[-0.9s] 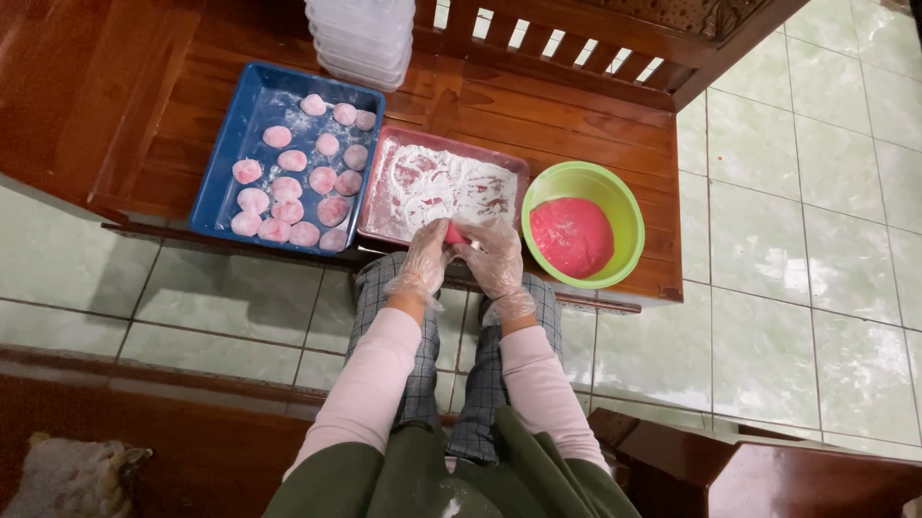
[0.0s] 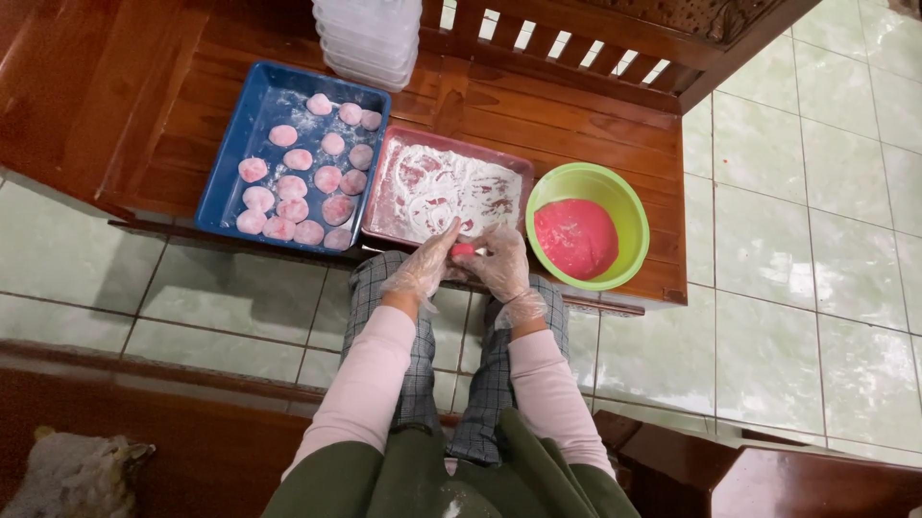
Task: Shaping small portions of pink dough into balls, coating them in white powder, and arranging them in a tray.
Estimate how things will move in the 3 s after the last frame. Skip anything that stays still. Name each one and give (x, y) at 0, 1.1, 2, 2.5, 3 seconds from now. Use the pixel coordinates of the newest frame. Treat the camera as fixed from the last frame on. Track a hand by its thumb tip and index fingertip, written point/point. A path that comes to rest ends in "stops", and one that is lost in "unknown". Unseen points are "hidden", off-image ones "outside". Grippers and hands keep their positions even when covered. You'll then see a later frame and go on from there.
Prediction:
left hand: (464, 219)/(474, 244) (458, 279)/(469, 246) (472, 230)/(472, 235) (467, 224)/(466, 244) (459, 226)/(467, 233)
right hand: (457, 256)/(468, 249) (469, 240)/(477, 242) (475, 232)/(474, 235) (464, 238)/(467, 235) (467, 238)/(466, 225)

